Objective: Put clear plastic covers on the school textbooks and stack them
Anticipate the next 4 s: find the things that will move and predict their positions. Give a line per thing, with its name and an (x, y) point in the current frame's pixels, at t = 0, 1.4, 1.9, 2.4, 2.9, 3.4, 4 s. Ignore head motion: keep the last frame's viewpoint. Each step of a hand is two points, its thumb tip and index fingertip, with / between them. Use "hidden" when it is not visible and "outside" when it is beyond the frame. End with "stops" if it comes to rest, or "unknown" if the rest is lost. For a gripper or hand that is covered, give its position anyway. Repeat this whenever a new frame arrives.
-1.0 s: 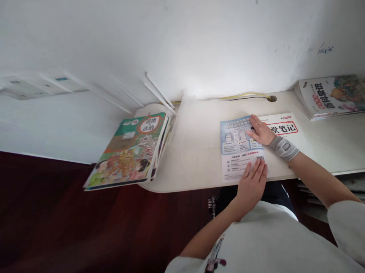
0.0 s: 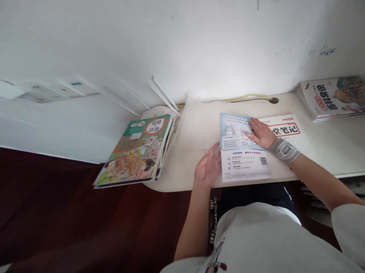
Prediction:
orange Chinese notes workbook in clear cover: (265, 146) (271, 149) (274, 140) (289, 143) (286, 146) (278, 154) (273, 161)
left hand: (214, 151)/(220, 145) (213, 148)/(234, 146) unknown
right hand: (248, 135)/(249, 121) (272, 172)/(264, 147) (274, 130)/(265, 123) unknown

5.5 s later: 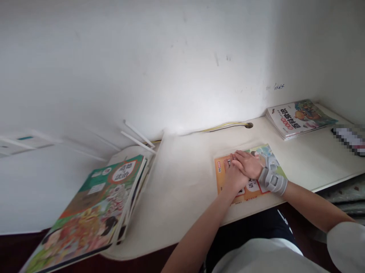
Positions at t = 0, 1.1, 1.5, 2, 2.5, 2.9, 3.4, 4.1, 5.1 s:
orange Chinese notes workbook in clear cover: (249, 174) (252, 177) (251, 178) (249, 176) (249, 176) (250, 176) (253, 176) (252, 175) (294, 167)
left hand: (249, 168)/(245, 154) (217, 160)/(217, 157) (220, 156)/(212, 146) (217, 157)/(213, 147) (216, 156)/(216, 159) (219, 157)/(216, 153) (223, 155)/(226, 157) (223, 155)/(225, 157) (241, 162)/(242, 158)
right hand: (235, 161)/(235, 154) (258, 152)/(257, 147) (245, 153)/(242, 148) (263, 139)/(260, 136) (266, 144)/(267, 146) (262, 144)/(265, 145) (262, 146)/(260, 143) (270, 146)/(268, 142) (333, 174)/(330, 172)

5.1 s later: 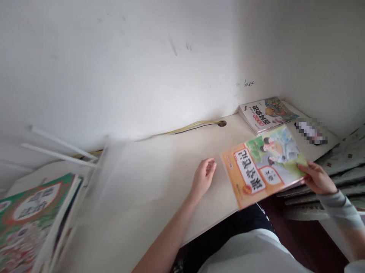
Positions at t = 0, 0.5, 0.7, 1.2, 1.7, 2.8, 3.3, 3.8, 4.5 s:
orange Chinese notes workbook in clear cover: (265, 163) (267, 123) (267, 113) (270, 114) (267, 115) stops
green illustrated ethics textbook: (31, 227) (31, 227) (31, 227) (31, 227) (31, 227) (31, 227) (31, 227) outside outside
clear plastic book cover: hidden hidden hidden (135, 200) (145, 202) (194, 184) (204, 177) (217, 166) (217, 166)
left hand: (214, 165)/(215, 161) (214, 166)/(216, 164) (214, 166)/(216, 165) (210, 167)/(215, 163) (170, 183)/(165, 182) (151, 215)/(146, 204) (161, 218)/(161, 207) (42, 258)/(6, 261) outside

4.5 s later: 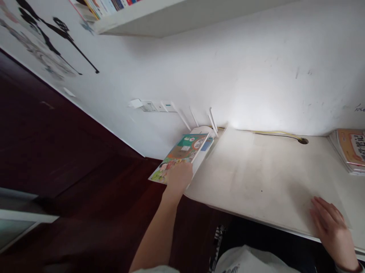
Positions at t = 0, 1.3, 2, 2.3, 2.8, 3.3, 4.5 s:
green illustrated ethics textbook: (180, 158) (256, 164) (253, 168) (255, 167) (265, 168) stops
clear plastic book cover: (274, 179) (274, 179) (274, 179) (274, 179) (274, 179) (274, 179) (291, 174)
left hand: (189, 165)/(189, 170) (240, 162)/(241, 165) (236, 169)/(237, 164) (238, 173)/(238, 164) (288, 190)/(300, 182) (292, 192)/(300, 190) (301, 202)/(305, 199)
right hand: (312, 214)/(311, 200) (307, 208)/(305, 197) (306, 207)/(305, 197) (307, 208)/(306, 197) (315, 203)/(320, 192) (322, 203)/(322, 193) (321, 203)/(321, 192)

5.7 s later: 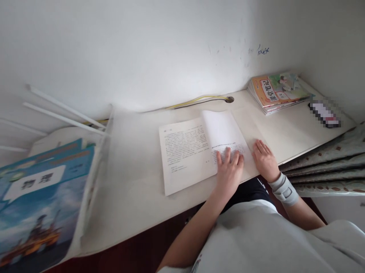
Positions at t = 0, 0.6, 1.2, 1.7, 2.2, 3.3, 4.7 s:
green illustrated ethics textbook: (204, 152) (204, 152) (205, 149) (207, 155) (207, 153) (210, 154) (211, 155)
left hand: (240, 163)/(244, 158) (240, 162)/(245, 157) (244, 159)/(247, 153) (248, 165)/(250, 161) (238, 129)/(239, 126) (228, 119)/(225, 115) (232, 167)/(240, 157)
right hand: (254, 153)/(252, 144) (257, 148)/(256, 152) (260, 147)/(259, 150) (254, 149)/(254, 143) (251, 151)/(250, 143) (249, 151)/(248, 144) (260, 150)/(259, 141)

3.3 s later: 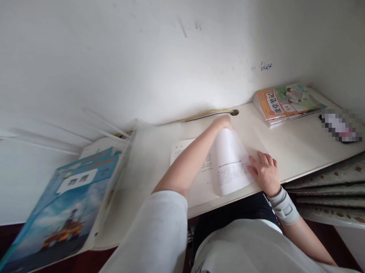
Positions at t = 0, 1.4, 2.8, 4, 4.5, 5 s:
green illustrated ethics textbook: (213, 165) (211, 168) (221, 163) (224, 163) (219, 164) (213, 167)
clear plastic book cover: (231, 157) (230, 158) (231, 159) (227, 162) (219, 160) (210, 165)
left hand: (232, 131)/(230, 127) (231, 182)/(239, 172) (247, 177)/(253, 166) (246, 178)/(243, 159) (180, 174)/(172, 164) (183, 176)/(187, 175)
right hand: (250, 166)/(250, 158) (263, 165)/(262, 155) (260, 167)/(264, 155) (281, 149)/(274, 142) (245, 156)/(243, 140) (236, 167)/(231, 157)

